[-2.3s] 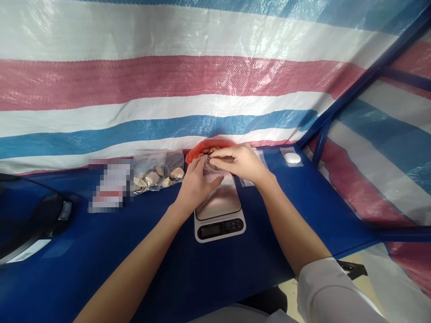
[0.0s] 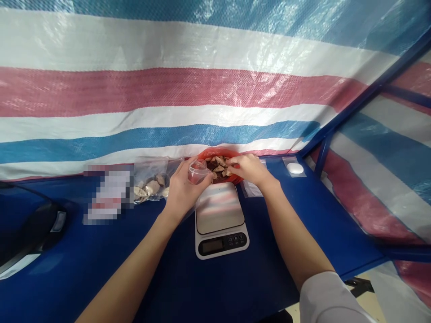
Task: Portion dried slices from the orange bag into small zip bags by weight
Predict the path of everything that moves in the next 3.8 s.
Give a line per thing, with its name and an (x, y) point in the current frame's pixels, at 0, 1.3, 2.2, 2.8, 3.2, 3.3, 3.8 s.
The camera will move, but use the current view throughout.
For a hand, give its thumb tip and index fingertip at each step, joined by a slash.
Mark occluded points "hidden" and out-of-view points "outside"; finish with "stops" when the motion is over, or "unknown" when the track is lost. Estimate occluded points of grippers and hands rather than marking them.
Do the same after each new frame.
small clear zip bag: (198, 174) (200, 177) (210, 187) (206, 186) (206, 183) (207, 184) (191, 176)
pale dried slice: hidden (228, 172) (214, 172) hidden hidden hidden hidden
left hand: (210, 174)/(202, 157) (212, 176)/(205, 159) (223, 185)/(216, 163) (220, 182)/(213, 160) (220, 182)/(210, 158) (221, 183)/(211, 159) (205, 173)/(197, 161)
right hand: (230, 168)/(227, 168) (229, 171)/(227, 171) (219, 174)/(217, 169) (212, 179)/(204, 170) (213, 174)/(210, 174) (213, 174)/(209, 175) (220, 168)/(215, 169)

